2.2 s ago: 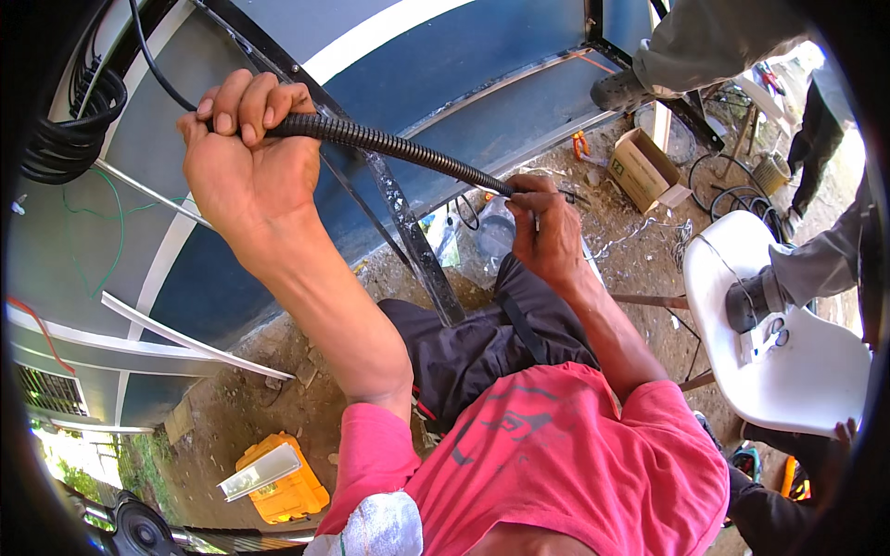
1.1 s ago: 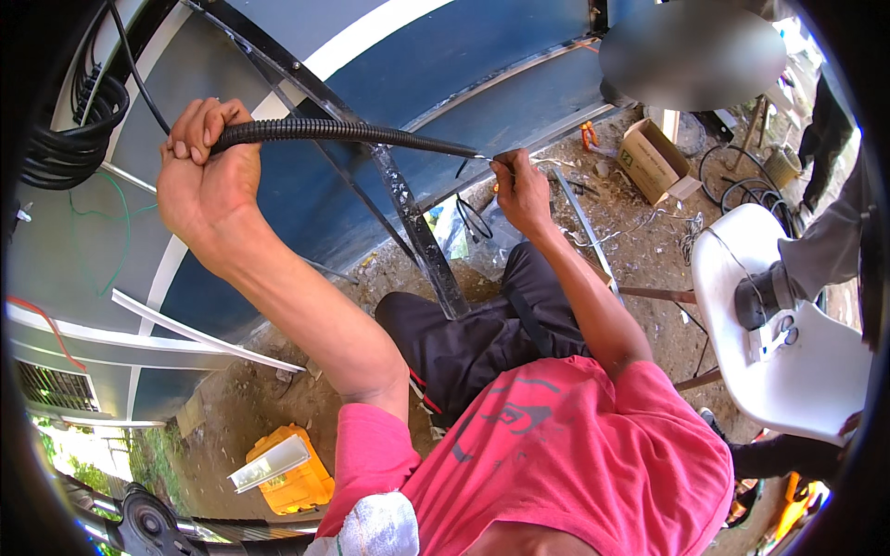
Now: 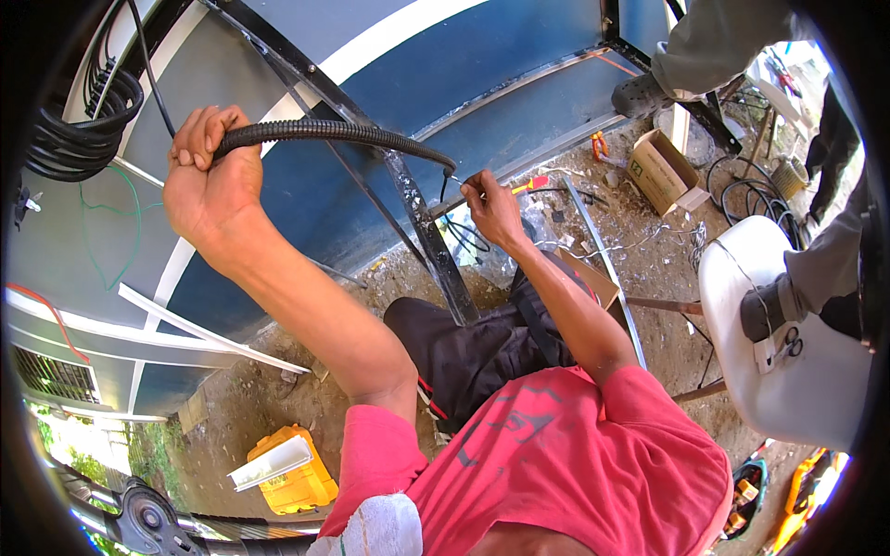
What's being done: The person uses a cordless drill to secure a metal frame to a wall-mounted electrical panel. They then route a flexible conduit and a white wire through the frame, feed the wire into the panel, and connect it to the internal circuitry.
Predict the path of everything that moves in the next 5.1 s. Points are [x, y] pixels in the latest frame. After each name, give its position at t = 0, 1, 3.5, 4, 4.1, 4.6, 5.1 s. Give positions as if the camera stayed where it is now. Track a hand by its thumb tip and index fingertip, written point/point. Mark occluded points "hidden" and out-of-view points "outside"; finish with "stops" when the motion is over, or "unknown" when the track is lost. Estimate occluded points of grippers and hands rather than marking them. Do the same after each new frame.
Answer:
black corrugated flexible conduit: [334, 131] [310, 183] [439, 171] [494, 96] stops
white and black twisted wire: [456, 178] hidden [195, 303] hidden hidden hidden hidden
left hand: [182, 129]/[180, 160] [134, 199]/[136, 165] unknown
right hand: [465, 187]/[473, 186] [437, 191]/[453, 179] [483, 217]/[481, 167] [96, 66]/[115, 48] unknown

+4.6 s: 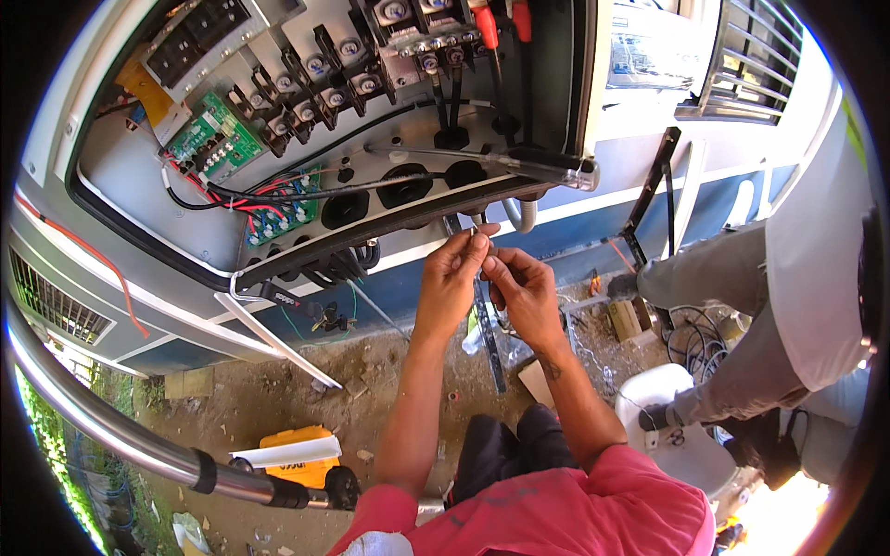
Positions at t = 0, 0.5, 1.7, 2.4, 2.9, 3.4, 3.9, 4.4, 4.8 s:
white and black twisted wire: [477, 236] [486, 238] hidden hidden hidden hidden hidden [400, 192] [279, 232]
left hand: [483, 237]/[497, 234] [489, 232]/[502, 232] [475, 258]/[477, 238] [476, 355]/[474, 308] [456, 180]/[452, 172] [445, 186]/[457, 184] [454, 186]/[466, 179] [357, 251]/[357, 225] [217, 280]/[189, 278]
right hand: [487, 256]/[483, 272] [494, 252]/[485, 264] [494, 241]/[486, 241] [494, 240]/[509, 221] [494, 221]/[519, 205] [488, 226]/[516, 248] [478, 232]/[503, 256] [514, 254]/[541, 268] [370, 284]/[386, 250]

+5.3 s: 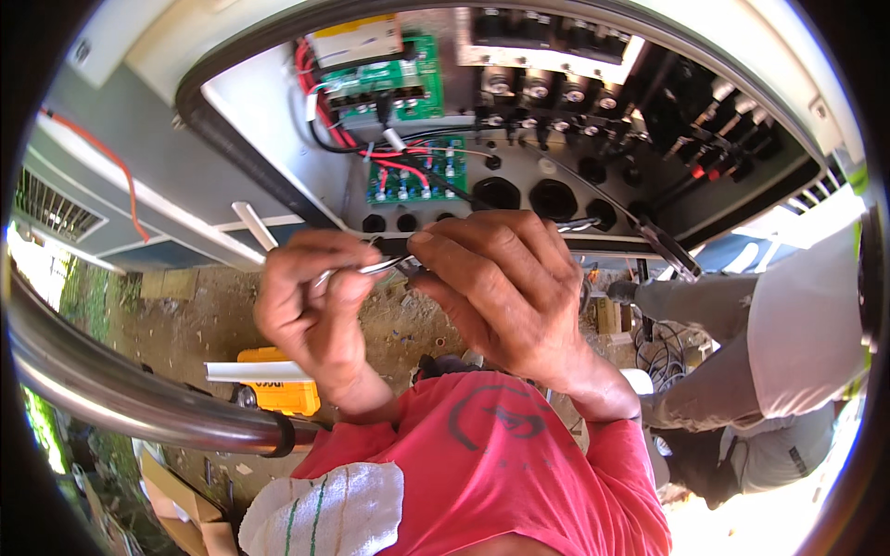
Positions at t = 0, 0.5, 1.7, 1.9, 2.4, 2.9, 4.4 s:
white and black twisted wire: [396, 260] [406, 227] [427, 191] [427, 174] [434, 174] stops
left hand: [357, 277]/[332, 261] [412, 232]/[390, 219] [396, 262]/[376, 256] [418, 335]/[409, 334] [479, 399]/[471, 394] [484, 455]/[465, 439] unknown
right hand: [440, 282]/[435, 247] [438, 236]/[436, 224] [450, 204]/[435, 195] [442, 195]/[435, 186] [445, 186]/[445, 170] [452, 183]/[453, 160] [447, 185]/[449, 162]

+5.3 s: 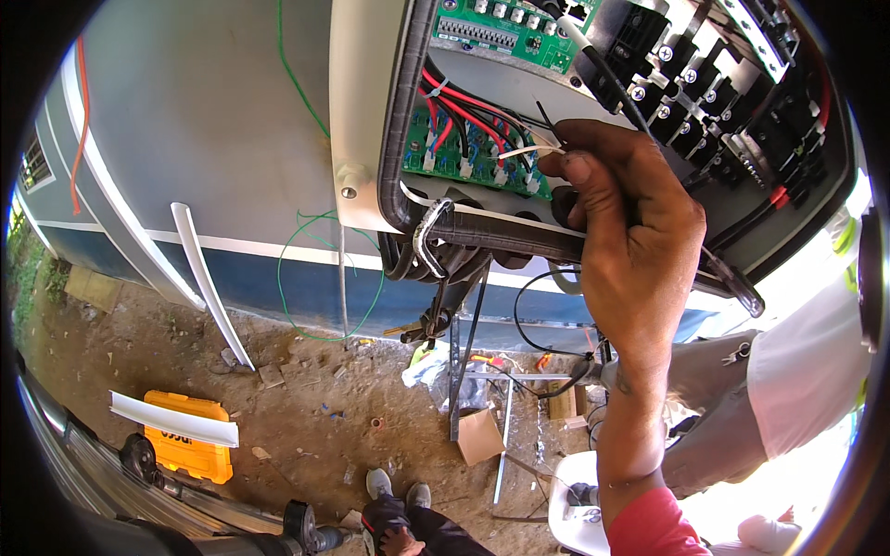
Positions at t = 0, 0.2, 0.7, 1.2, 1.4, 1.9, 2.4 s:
right hand: [579, 151]/[569, 134] [581, 152]/[567, 136] [580, 154]/[561, 137] [575, 157]/[557, 141] [576, 160]/[558, 142] [569, 161]/[563, 154] [568, 159]/[559, 143]

